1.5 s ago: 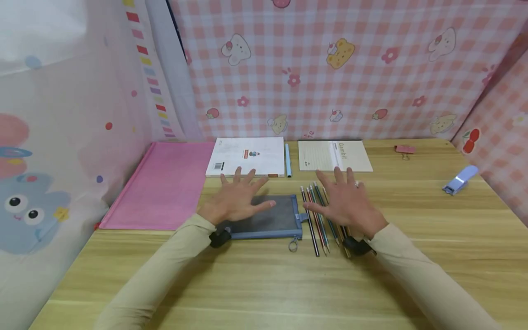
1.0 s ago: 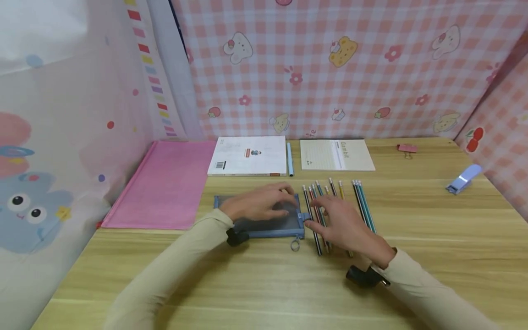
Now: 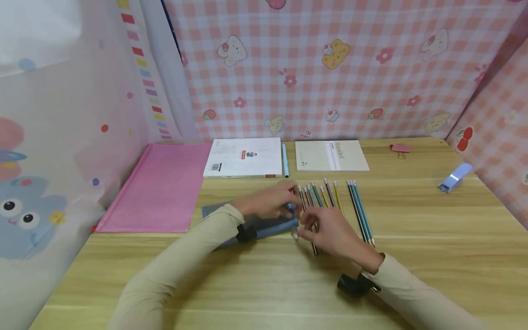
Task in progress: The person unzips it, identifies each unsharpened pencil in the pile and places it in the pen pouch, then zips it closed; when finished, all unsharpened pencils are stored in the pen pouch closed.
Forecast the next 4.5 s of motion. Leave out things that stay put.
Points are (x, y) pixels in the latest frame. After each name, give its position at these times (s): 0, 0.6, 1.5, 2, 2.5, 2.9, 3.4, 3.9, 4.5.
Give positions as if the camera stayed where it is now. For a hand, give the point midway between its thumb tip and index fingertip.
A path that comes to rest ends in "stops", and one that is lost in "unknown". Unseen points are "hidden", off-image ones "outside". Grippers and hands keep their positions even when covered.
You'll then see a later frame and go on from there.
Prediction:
blue mesh pen pouch: (252, 223) (248, 217) (267, 221) (257, 212) (253, 202) (255, 201) (262, 208) (265, 211) (266, 213)
left hand: (293, 214) (280, 174) (278, 166) (273, 157) (262, 149) (261, 147) (270, 153) (274, 155) (281, 156)
right hand: (298, 227) (284, 188) (284, 170) (279, 189) (274, 217) (278, 240) (284, 205) (282, 183) (278, 189)

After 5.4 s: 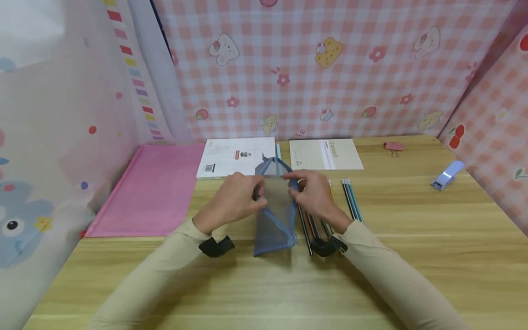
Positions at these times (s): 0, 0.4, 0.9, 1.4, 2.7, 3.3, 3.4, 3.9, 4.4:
blue mesh pen pouch: (276, 207) (273, 208) (263, 219) (263, 217) (264, 216) (267, 217) stops
black striped pencil: (304, 224) (304, 224) (304, 224) (304, 223) (300, 191) (286, 184) (285, 185) (280, 189) (275, 194)
left hand: (259, 197) (256, 187) (262, 192) (267, 188) (268, 183) (271, 182) (271, 181) (269, 177) (270, 177)
right hand: (285, 183) (288, 188) (287, 192) (293, 210) (293, 179) (283, 172) (281, 174) (275, 183) (270, 191)

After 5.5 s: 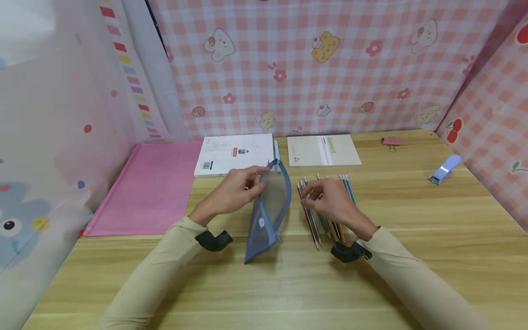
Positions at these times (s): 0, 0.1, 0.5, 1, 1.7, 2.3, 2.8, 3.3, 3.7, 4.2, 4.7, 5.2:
yellow pencil: hidden hidden (325, 217) (325, 216) (328, 217) (310, 196) (288, 185) (276, 190) hidden hidden hidden hidden
black striped pencil: (331, 226) (331, 226) (331, 226) (331, 226) (331, 226) (331, 226) (331, 226) (331, 226) (331, 226) (331, 226) (331, 226) (330, 209)
right hand: (299, 199) (302, 202) (312, 205) (317, 205) (313, 204) (300, 180) (285, 170) (273, 190) (287, 187) (314, 197) (328, 205) (321, 207)

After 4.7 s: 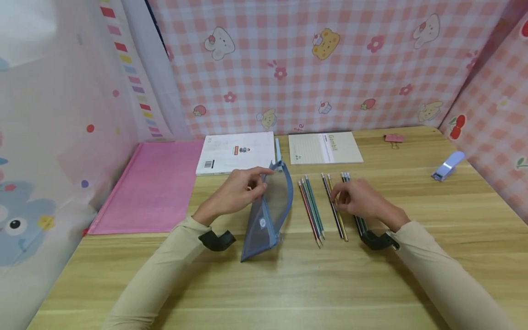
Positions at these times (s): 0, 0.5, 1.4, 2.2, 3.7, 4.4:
black striped pencil: (332, 206) (331, 208) (313, 193) (281, 187) hidden hidden
right hand: (329, 203) (322, 205) (309, 187) (279, 182) (312, 185) (334, 206)

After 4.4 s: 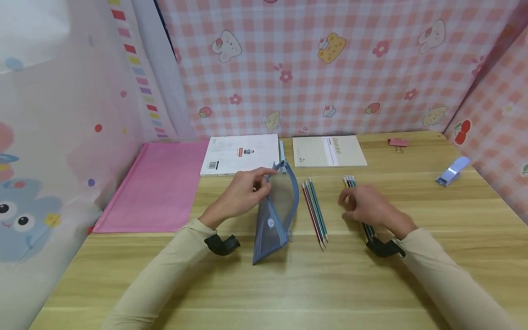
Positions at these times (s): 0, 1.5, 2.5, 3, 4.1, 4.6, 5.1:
yellow pencil: (354, 210) (311, 178) (286, 189) hidden hidden hidden hidden
black striped pencil: (363, 226) (363, 226) (363, 226) hidden (356, 211) (349, 212) (324, 195)
right hand: (338, 209) (301, 174) (279, 200) (309, 189) (349, 211) (342, 212) (318, 195)

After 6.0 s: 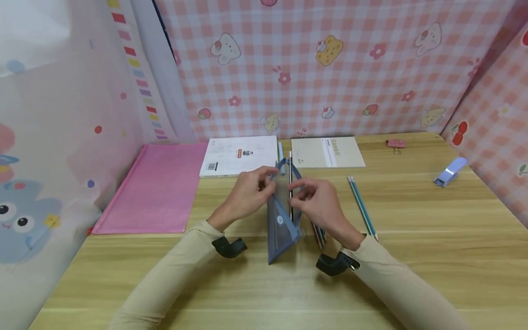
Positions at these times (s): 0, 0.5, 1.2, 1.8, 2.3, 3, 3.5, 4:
blue mesh pen pouch: (282, 214) (280, 214) (278, 210) (273, 209) (276, 204) (274, 200) (275, 206) (258, 211)
left hand: (275, 177) (276, 176) (269, 176) (268, 195) (279, 236) (261, 232) (237, 233) (213, 218)
right hand: (286, 194) (285, 207) (288, 227) (282, 231) (278, 219) (282, 185) (311, 164) (307, 203)

